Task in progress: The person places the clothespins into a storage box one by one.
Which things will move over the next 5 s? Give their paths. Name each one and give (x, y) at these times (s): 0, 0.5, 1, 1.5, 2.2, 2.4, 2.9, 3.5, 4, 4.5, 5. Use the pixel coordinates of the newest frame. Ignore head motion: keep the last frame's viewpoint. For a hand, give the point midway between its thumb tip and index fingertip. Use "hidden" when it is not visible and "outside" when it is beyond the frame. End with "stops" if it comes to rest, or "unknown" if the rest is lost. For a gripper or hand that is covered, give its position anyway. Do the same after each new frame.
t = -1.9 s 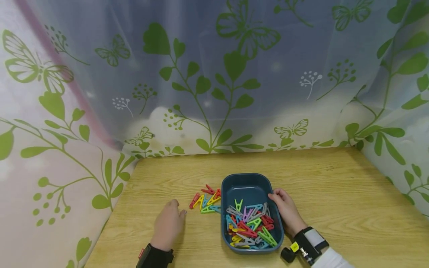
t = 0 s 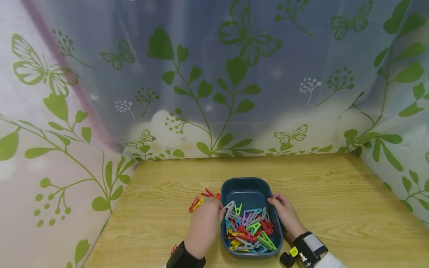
gray clothespin: (229, 208) (237, 219) (237, 220) (237, 221) (239, 220) (239, 220) (239, 220) (239, 220) (239, 220) (239, 220) hidden
red clothespin: (194, 204) (194, 204) (194, 204) (194, 204) (194, 204) (194, 204) (196, 199) (198, 200) (196, 193) (225, 198) (243, 220)
left hand: (223, 207) (230, 215) (231, 218) (232, 218) (207, 200) (198, 198) (198, 197) (197, 199) (198, 193) (225, 196) (241, 218)

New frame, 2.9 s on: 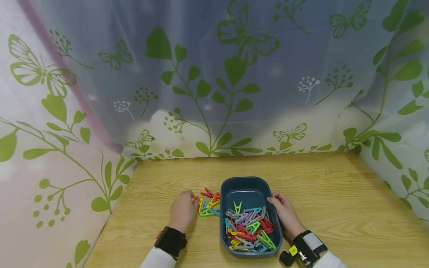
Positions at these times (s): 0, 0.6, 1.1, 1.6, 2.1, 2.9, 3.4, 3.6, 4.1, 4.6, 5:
red clothespin: (196, 199) (197, 199) (195, 193) (224, 197) (242, 220) (242, 224) (237, 226) stops
left hand: (197, 196) (197, 199) (197, 193) (224, 196) (240, 217) (242, 223) (222, 203) (207, 198) (196, 202) (193, 204) (192, 204)

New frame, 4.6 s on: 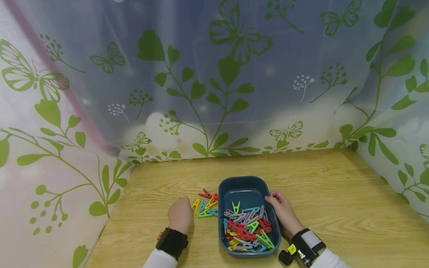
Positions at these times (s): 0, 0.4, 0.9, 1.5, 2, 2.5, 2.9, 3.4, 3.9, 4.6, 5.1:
yellow clothespin: (196, 205) (196, 205) (197, 198) (231, 206) (242, 221) (242, 221) (242, 221) (238, 220) stops
green clothespin: (205, 214) (205, 214) (205, 214) (205, 214) (205, 214) (205, 214) (205, 214) hidden hidden (208, 215) (215, 211)
left hand: (191, 205) (190, 205) (193, 199) (224, 207) (234, 218) (235, 219) (235, 218) (215, 202) (207, 206) (206, 211) (203, 207)

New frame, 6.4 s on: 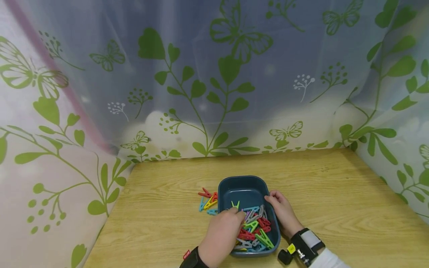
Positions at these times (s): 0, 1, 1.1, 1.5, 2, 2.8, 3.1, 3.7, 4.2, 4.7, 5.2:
blue clothespin: (212, 212) (212, 212) (212, 212) (212, 212) (216, 212) hidden hidden (203, 201) (224, 203) (231, 212) (229, 215)
left hand: (242, 219) (219, 199) (215, 198) (212, 206) (217, 210) (218, 210) (214, 210) (206, 201) (225, 205) (231, 213) (229, 216)

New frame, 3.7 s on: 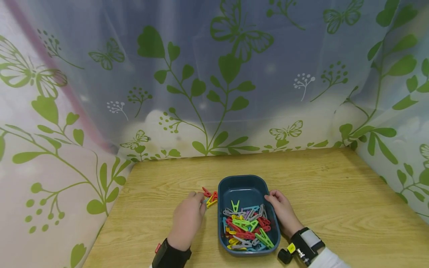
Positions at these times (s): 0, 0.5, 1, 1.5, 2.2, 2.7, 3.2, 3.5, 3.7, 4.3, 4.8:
blue clothespin: (203, 201) (224, 202) (231, 211) (229, 214) stops
left hand: (206, 201) (225, 204) (231, 213) (229, 216) (226, 212) (206, 194) (206, 195) (212, 197) stops

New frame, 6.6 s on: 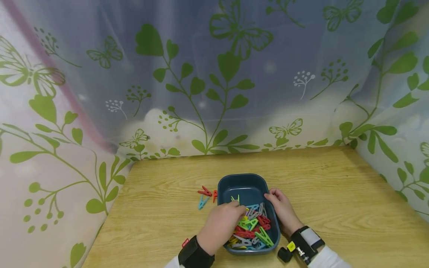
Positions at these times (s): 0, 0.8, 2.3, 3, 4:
light blue clothespin: (202, 202) (202, 202) hidden hidden (202, 192)
left hand: (243, 213) (234, 205) (205, 196) (207, 199) (208, 190)

